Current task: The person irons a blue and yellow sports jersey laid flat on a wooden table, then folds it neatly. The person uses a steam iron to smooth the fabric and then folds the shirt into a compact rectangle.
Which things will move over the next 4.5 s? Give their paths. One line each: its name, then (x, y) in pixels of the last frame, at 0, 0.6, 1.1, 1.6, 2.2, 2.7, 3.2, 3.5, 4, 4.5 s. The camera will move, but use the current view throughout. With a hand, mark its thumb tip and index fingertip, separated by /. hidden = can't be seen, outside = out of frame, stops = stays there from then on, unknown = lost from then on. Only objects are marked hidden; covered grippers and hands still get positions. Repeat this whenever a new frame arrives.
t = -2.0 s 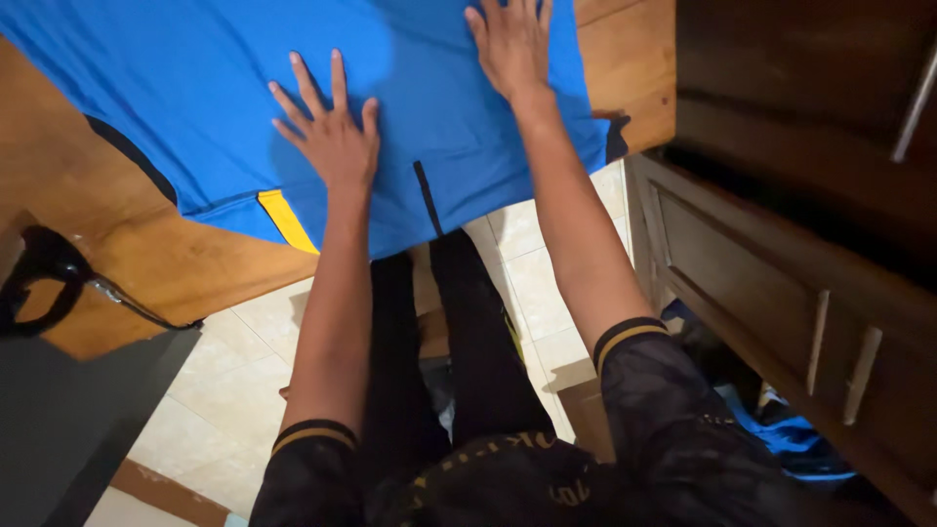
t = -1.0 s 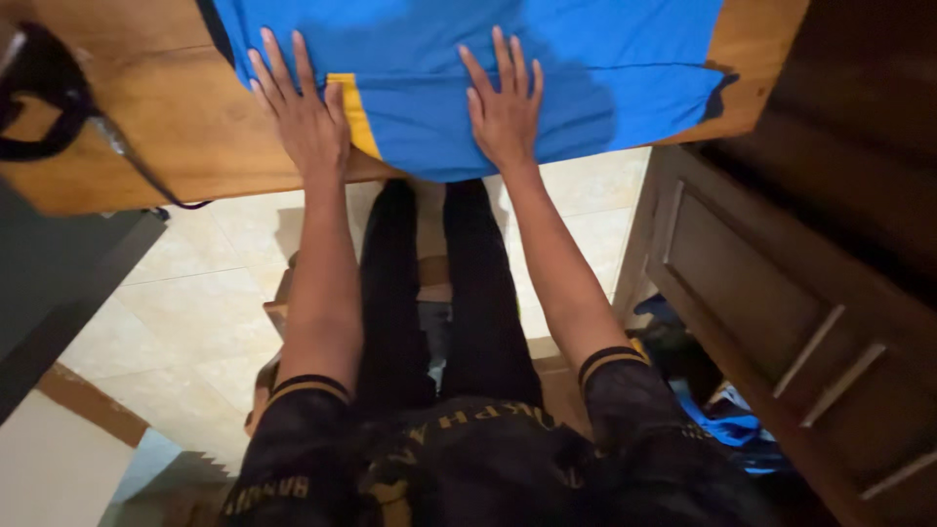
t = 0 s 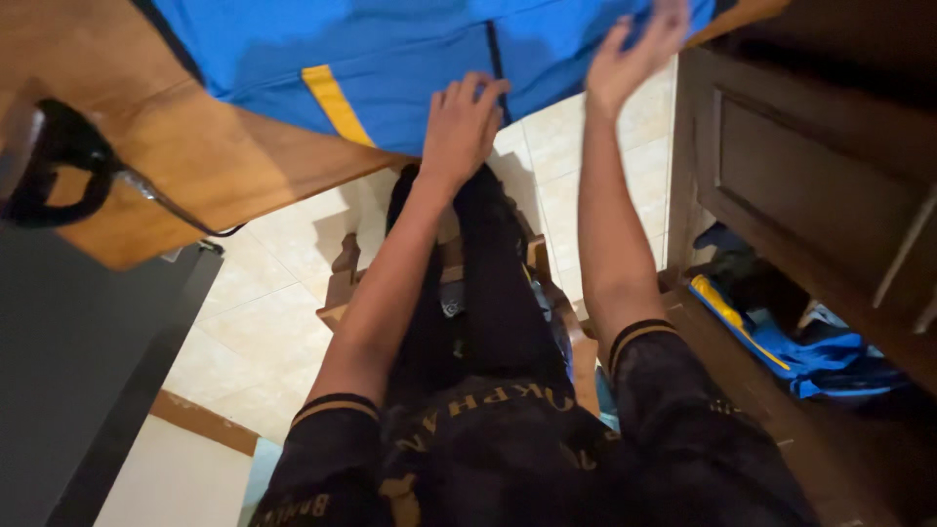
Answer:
blue and yellow sports jersey: (432, 44) (432, 58) (445, 73) (482, 68) (504, 73) (487, 13) outside outside stops
left hand: (493, 111)/(501, 82) (468, 59)/(475, 40) (428, 81)/(410, 42) (450, 148)/(469, 107) (444, 95)/(446, 81) (434, 98)/(442, 70) unknown
right hand: (628, 5)/outside (554, 83)/(562, 56) (559, 92)/(533, 62) (569, 85)/(553, 58) (580, 62)/(568, 48) (590, 36)/(579, 20) outside outside outside outside

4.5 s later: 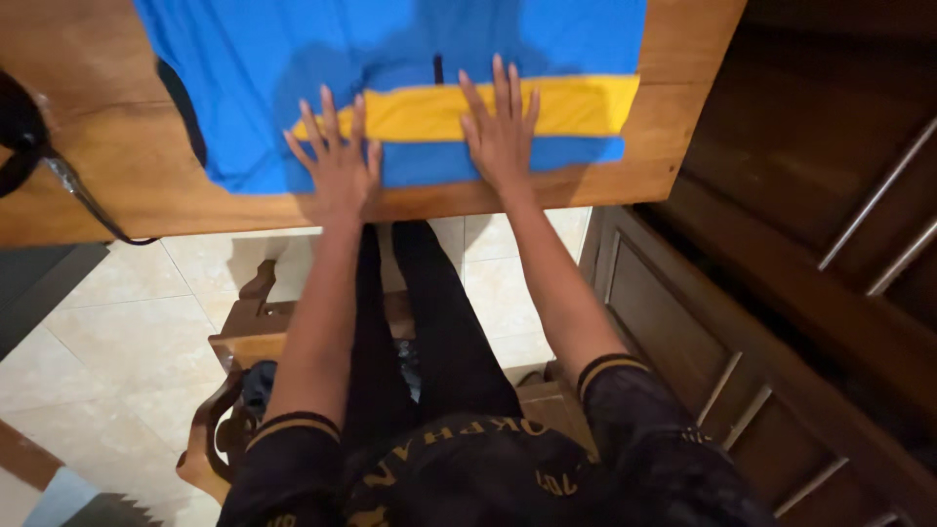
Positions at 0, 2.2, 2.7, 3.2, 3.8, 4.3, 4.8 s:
blue and yellow sports jersey: (403, 81) outside (307, 17) (384, 52) (416, 53) (467, 34) (468, 23)
left hand: (377, 138)/(360, 96) (305, 85)/(270, 8) (290, 93)/(263, 1) (304, 75)/(267, 3) (299, 1)/outside (390, 18)/outside (308, 5)/outside
right hand: (467, 114)/(466, 75) outside unknown

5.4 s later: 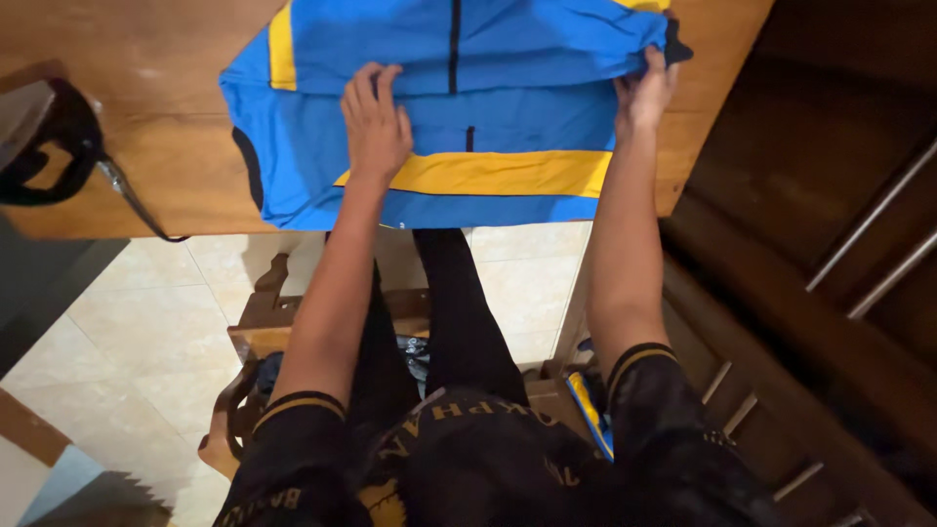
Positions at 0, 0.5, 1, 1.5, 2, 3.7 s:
blue and yellow sports jersey: (447, 114) (448, 121) (442, 122) (449, 127) (457, 127) (427, 148)
left hand: (401, 110)/(395, 66) (431, 115)/(408, 60) (406, 107)/(389, 76) (399, 110)/(390, 100) (441, 92)/(458, 46) (390, 103)/(396, 98)
right hand: (656, 33)/(673, 15) (656, 35)/(671, 21) (655, 36)/(668, 26) (679, 22)/(677, 11) (668, 21)/(669, 15) (567, 108)/(557, 88)

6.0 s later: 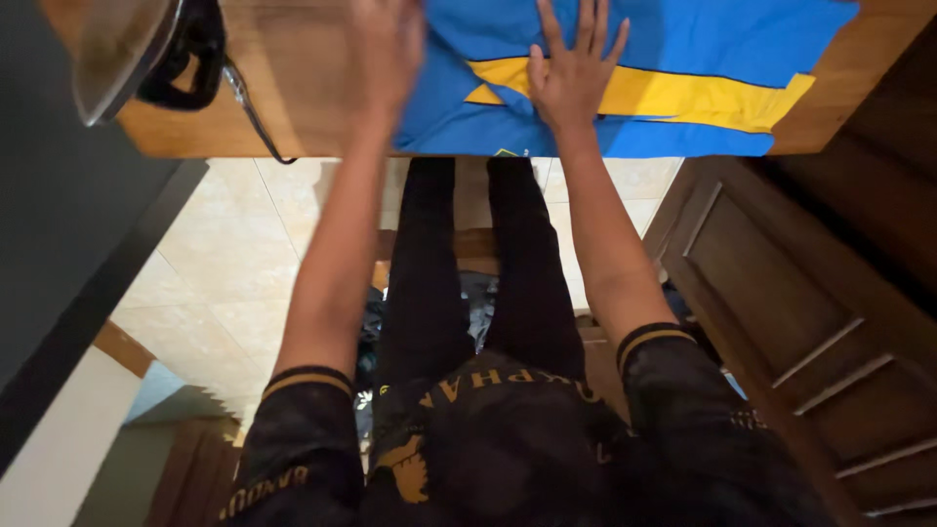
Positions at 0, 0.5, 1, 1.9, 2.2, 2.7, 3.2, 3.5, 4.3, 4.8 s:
blue and yellow sports jersey: (615, 73) (615, 73) (615, 73) (615, 73) (615, 73) (582, 71) (540, 83) (561, 72) (556, 90) (584, 90)
left hand: (413, 14)/outside (573, 70)/(590, 16) (526, 56)/outside (636, 97)/(690, 57) (639, 96)/(691, 55) (618, 56)/(631, 25) (600, 76)/(576, 17) (590, 85)/(566, 28) unknown
right hand: (537, 46)/(545, 1) (622, 65)/(637, 20) (771, 25)/(824, 10) (762, 28)/(767, 32) (708, 63)/(769, 60) (655, 85)/(696, 57) (641, 108)/(636, 93) (648, 97)/(656, 70) (655, 57)/(695, 35) (613, 101)/(639, 93)

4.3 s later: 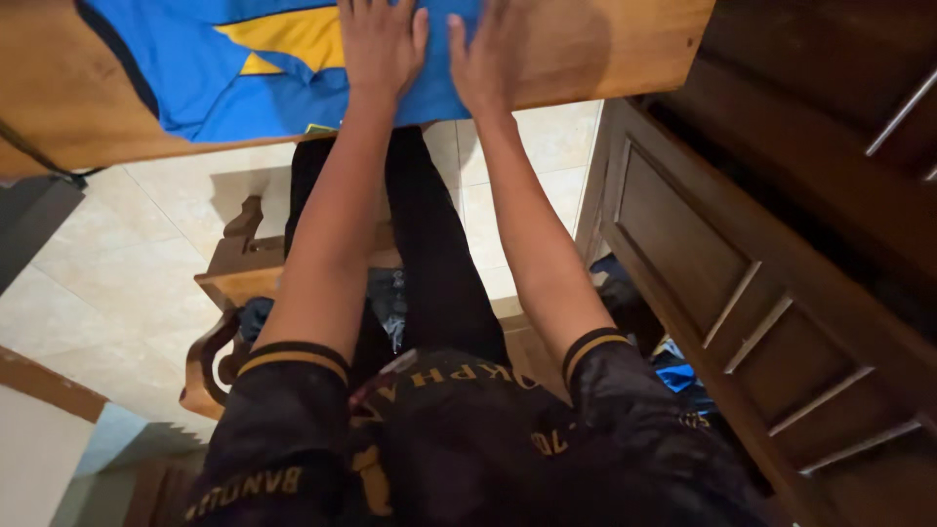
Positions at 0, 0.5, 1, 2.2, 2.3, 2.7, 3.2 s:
blue and yellow sports jersey: (300, 62) (274, 56) (208, 50) (254, 25) (232, 11) outside outside
right hand: (455, 15)/outside (391, 67)/(416, 56) (250, 62)/(234, 23) (338, 33)/outside (332, 35)/outside (275, 52)/(230, 36) (335, 7)/outside

